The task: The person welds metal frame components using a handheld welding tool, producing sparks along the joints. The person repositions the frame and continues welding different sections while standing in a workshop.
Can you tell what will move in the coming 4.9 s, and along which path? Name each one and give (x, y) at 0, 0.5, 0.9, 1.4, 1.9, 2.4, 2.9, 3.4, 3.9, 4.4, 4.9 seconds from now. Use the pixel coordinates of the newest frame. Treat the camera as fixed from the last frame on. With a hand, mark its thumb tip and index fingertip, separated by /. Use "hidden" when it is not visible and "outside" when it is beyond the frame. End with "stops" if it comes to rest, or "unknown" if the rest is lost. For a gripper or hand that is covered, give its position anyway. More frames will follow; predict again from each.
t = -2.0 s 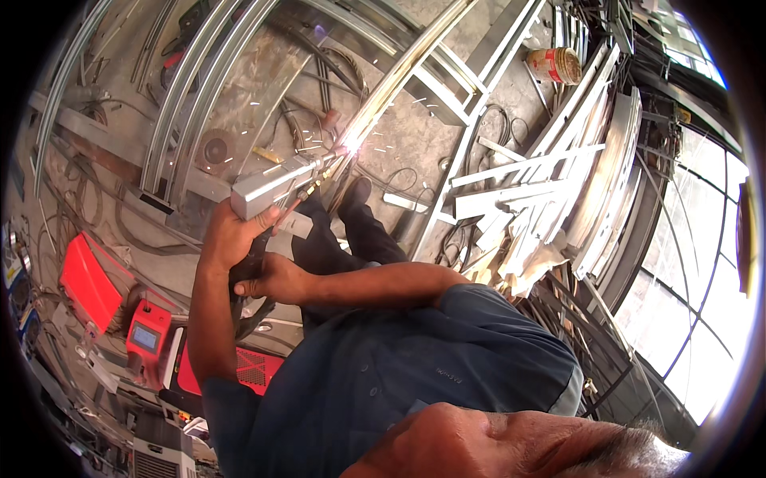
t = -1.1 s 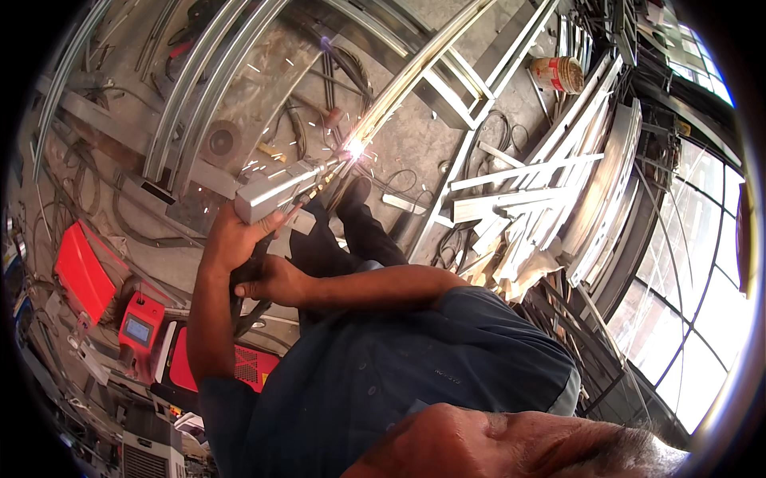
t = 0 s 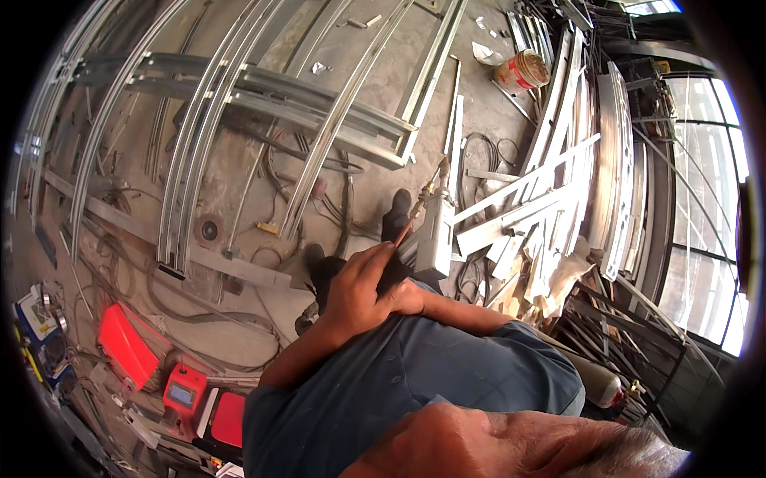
silver handheld laser welding gun: (436, 232) (536, 140) (547, 105) (512, 42) (459, 20) (431, 14) outside outside stops
left hand: (401, 284)/(389, 245) (435, 122)/(421, 98) (325, 97)/(314, 86) (350, 71)/(333, 62) (479, 38)/(450, 15) (450, 18)/outside outside (421, 0)/outside outside unknown
right hand: (369, 308)/(358, 278) (501, 189)/(479, 175) (519, 136)/(500, 128) (493, 76)/(471, 71) (466, 73)/(443, 70) (447, 55)/(429, 53) (457, 3)/(454, 18) stops

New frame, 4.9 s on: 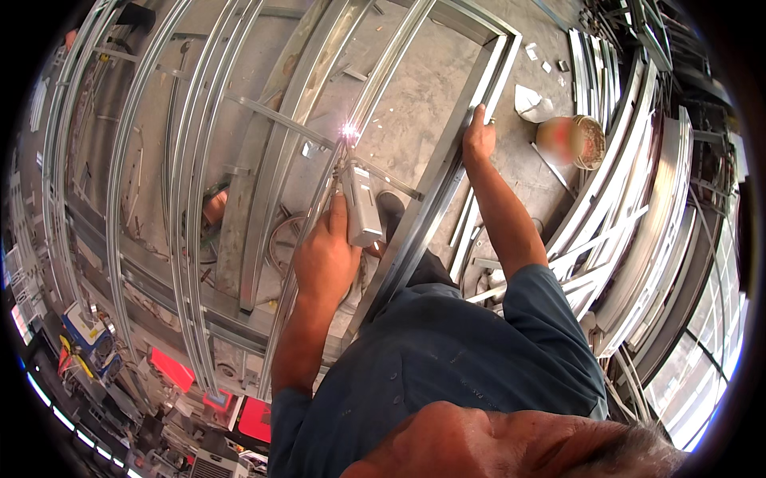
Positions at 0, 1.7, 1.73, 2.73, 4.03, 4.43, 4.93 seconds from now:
silver handheld laser welding gun: (360, 203) (337, 225) (328, 226) (279, 169) (278, 172) (277, 174) (259, 190)
left hand: (356, 240)/(338, 192) (339, 257)/(319, 214) (334, 259)/(314, 216) (277, 185)/(283, 177) (278, 187)/(280, 175) (276, 190)/(279, 176) (263, 210)/(262, 193)

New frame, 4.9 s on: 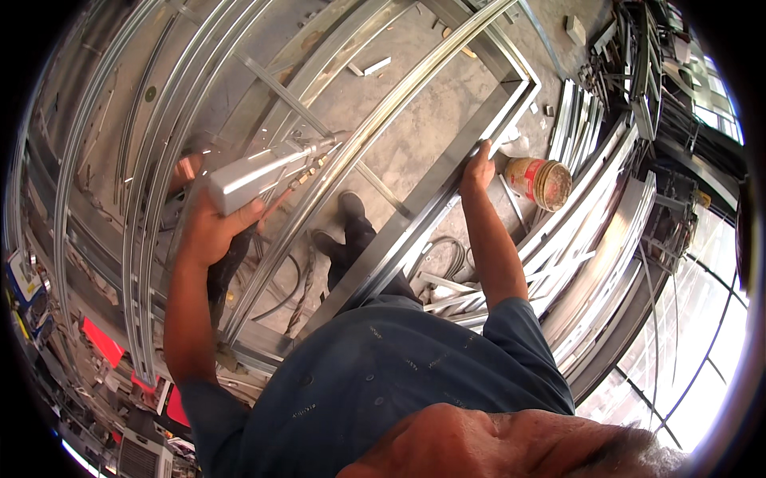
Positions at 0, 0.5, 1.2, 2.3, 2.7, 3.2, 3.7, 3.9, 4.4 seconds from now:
silver handheld laser welding gun: (260, 177) (330, 336) (331, 368) (246, 396) (241, 394) (239, 394) (238, 396) stops
left hand: (263, 204)/(260, 181) (330, 359)/(309, 325) (346, 387)/(308, 366) (257, 406)/(232, 394) (244, 403)/(228, 390) stops
right hand: (487, 140)/(476, 154) (490, 135)/(477, 152) (488, 131)/(477, 133) (379, 251)/(403, 251) (374, 258)/(397, 256) (375, 253)/(402, 254) (373, 256)/(401, 255) (372, 252)/(402, 251) (377, 247)/(406, 248)

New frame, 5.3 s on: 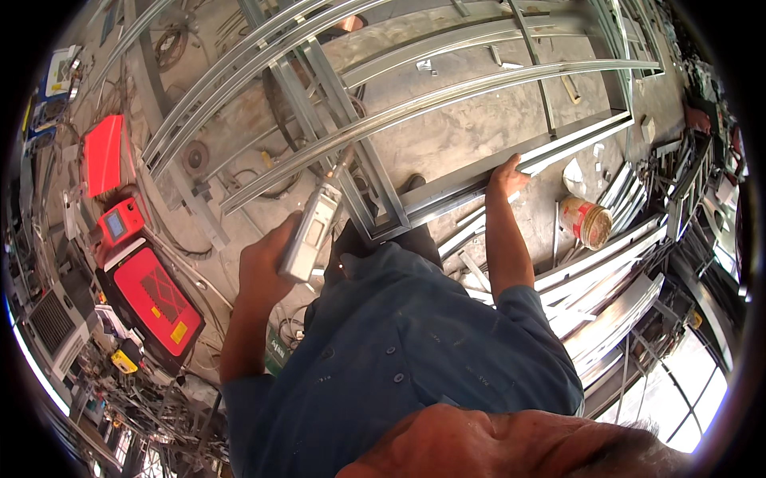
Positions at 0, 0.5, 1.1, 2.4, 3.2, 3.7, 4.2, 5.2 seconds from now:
silver handheld laser welding gun: (311, 232) (437, 258) (638, 167) (668, 26) (642, 44) stops
left hand: (309, 251)/(296, 213) (438, 288)/(433, 247) (636, 196)/(632, 165) (669, 28)/(664, 30) (645, 49)/(640, 49) stops
right hand: (517, 152)/(523, 175) (507, 154)/(524, 172) (582, 163)/(575, 163) (591, 122)/(580, 130) (592, 126)/(581, 142) (592, 134)/(583, 132) (598, 125)/(586, 138) (592, 133)/(584, 132)

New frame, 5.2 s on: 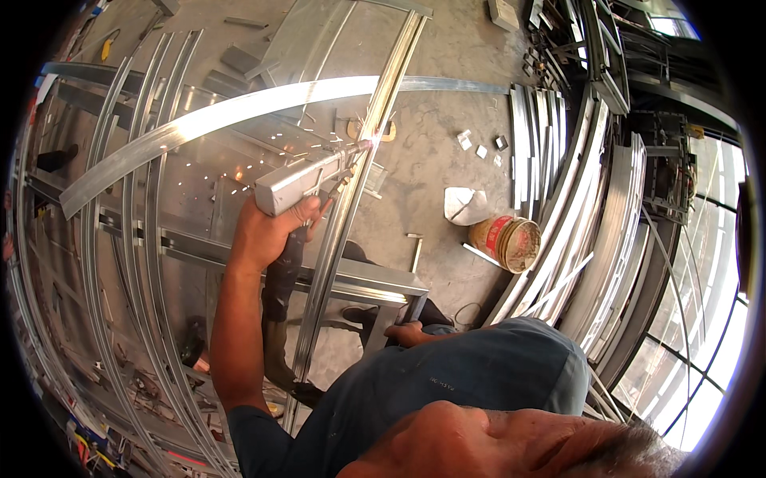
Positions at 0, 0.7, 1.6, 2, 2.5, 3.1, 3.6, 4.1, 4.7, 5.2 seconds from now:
silver handheld laser welding gun: (299, 182) (290, 216) (334, 442) (338, 450) (336, 440) (335, 434) (337, 430) (335, 425) (338, 423) (331, 435)
left hand: (315, 198)/(313, 187) (317, 248)/(305, 208) (358, 442)/(330, 441) (352, 445)/(335, 451) (348, 437)/(331, 443) (349, 431)/(333, 437) (355, 424)/(336, 436) (356, 417)/(333, 433) (354, 420)/(334, 433) (343, 432)/(328, 443)
right hand: (388, 338)/(383, 330) (395, 313)/(393, 310) (380, 291)/(384, 274) (369, 289)/(389, 273) (362, 269)/(389, 252) (361, 277)/(389, 257) (358, 274)/(387, 258) (360, 271)/(388, 254) (362, 277)/(388, 261) (370, 296)/(384, 276)

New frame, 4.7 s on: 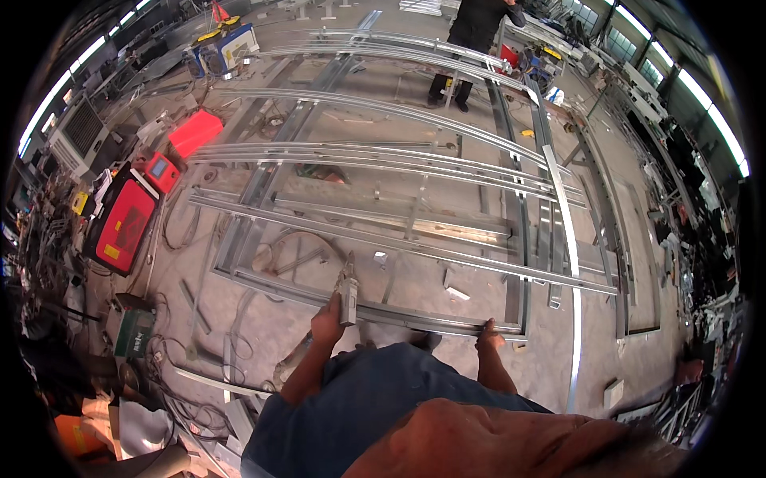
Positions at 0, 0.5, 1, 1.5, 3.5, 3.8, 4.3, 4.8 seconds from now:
silver handheld laser welding gun: (348, 299) (318, 290) (316, 293) (306, 298) (571, 280) stops
left hand: (343, 318)/(334, 292) (313, 305)/(308, 282) (316, 305)/(307, 286) (309, 310)/(299, 291) (565, 283)/(579, 266) stops
right hand: (491, 316)/(493, 337) (485, 321)/(484, 336) (452, 279)/(466, 259) (443, 261)/(445, 243) (534, 272)/(534, 263) stops

